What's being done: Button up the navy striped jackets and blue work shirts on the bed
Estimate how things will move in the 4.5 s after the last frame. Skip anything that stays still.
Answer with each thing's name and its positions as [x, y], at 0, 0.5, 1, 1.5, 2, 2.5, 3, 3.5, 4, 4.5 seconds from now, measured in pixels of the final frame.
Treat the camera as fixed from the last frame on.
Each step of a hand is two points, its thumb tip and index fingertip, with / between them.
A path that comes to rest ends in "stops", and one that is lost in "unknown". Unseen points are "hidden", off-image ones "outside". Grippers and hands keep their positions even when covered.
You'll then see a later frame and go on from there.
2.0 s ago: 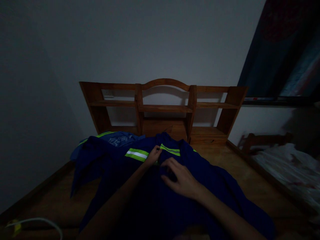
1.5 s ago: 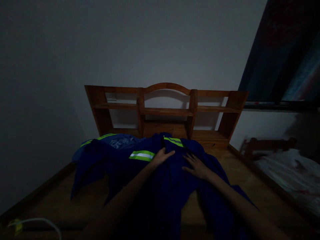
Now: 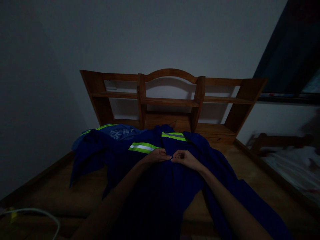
left hand: [171, 157]/[167, 157] [172, 158]/[167, 158] [172, 157]/[170, 156] [174, 163]/[169, 159] [172, 157]/[168, 157] [171, 157]/[166, 156] [171, 162]/[167, 157] [171, 162]/[165, 156] [172, 156]/[167, 153] [172, 155]/[167, 152]

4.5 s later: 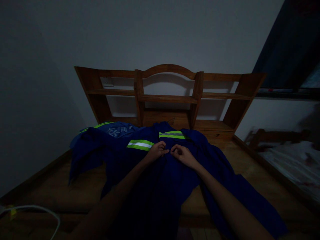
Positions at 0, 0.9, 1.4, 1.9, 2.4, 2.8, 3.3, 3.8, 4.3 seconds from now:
left hand: [170, 151]/[165, 149] [170, 149]/[166, 149] [169, 148]/[165, 150] [172, 160]/[167, 161] [167, 143]/[164, 146] [151, 132]/[149, 137] [166, 140]/[166, 139] [166, 146]/[162, 152] [165, 143]/[162, 150]
right hand: [173, 153]/[172, 153] [174, 154]/[172, 153] [174, 154]/[172, 153] [174, 154]/[172, 153] [175, 151]/[173, 148] [167, 173]/[162, 158] [174, 157]/[170, 156] [179, 148]/[173, 146] [168, 154]/[169, 154]

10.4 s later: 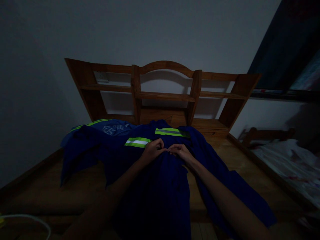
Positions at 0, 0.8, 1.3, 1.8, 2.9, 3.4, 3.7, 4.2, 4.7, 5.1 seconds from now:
navy jacket with reflective stripes: [157, 167] [157, 167] [156, 167] [156, 167] [156, 166] [157, 166] [158, 166] [156, 159] stops
left hand: [167, 149]/[163, 148] [166, 150]/[163, 150] [168, 149]/[161, 148] [168, 149]/[162, 149] [166, 150]/[163, 148] [172, 150]/[170, 149] [173, 169]/[171, 157] [154, 138]/[160, 137] [161, 146]/[160, 146] [163, 147]/[164, 140]
right hand: [170, 150]/[169, 150] [171, 151]/[166, 144] [173, 152]/[169, 150] [172, 151]/[171, 148] [170, 150]/[169, 148] [177, 141]/[177, 139] [187, 132]/[189, 132] [164, 147]/[165, 133] [164, 158]/[166, 136] [170, 140]/[169, 136]

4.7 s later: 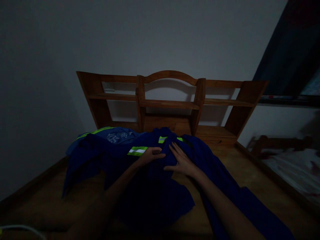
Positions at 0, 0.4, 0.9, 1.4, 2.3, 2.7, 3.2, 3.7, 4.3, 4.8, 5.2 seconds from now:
left hand: [165, 156]/[164, 156] [167, 157]/[167, 149] [167, 160]/[167, 150] [165, 153]/[164, 151] [168, 157]/[168, 153] [169, 158]/[169, 152] [168, 158]/[165, 152] [168, 162]/[168, 158] [168, 161]/[167, 155] [168, 158]/[167, 155] [169, 156]/[169, 152]
right hand: [168, 170]/[170, 146] [175, 151]/[173, 146] [169, 155]/[170, 155] [170, 155]/[169, 156] [171, 157]/[171, 159] [171, 155]/[170, 158] [172, 159]/[166, 151] [171, 161]/[171, 158] [172, 157]/[171, 156] [171, 159]/[170, 155] [174, 153]/[173, 151]

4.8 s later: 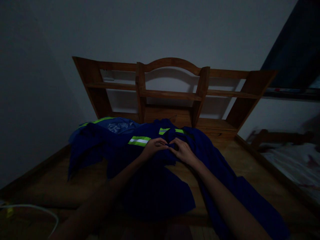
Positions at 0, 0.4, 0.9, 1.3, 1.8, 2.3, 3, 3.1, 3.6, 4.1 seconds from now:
left hand: [168, 148]/[167, 144] [169, 145]/[169, 142] [166, 157]/[174, 155] [164, 151]/[163, 157] [169, 149]/[170, 144] [169, 151]/[170, 149] [170, 156]/[170, 153] [170, 157]/[171, 154] [169, 161]/[171, 157] [169, 152]/[168, 149]
right hand: [171, 148]/[170, 145] [174, 143]/[173, 141] [183, 133]/[181, 129] [168, 156]/[168, 134] [171, 146]/[172, 136] [172, 149]/[171, 148] [173, 158]/[171, 154] [173, 159]/[171, 156] [173, 162]/[171, 160] [171, 148]/[170, 146]

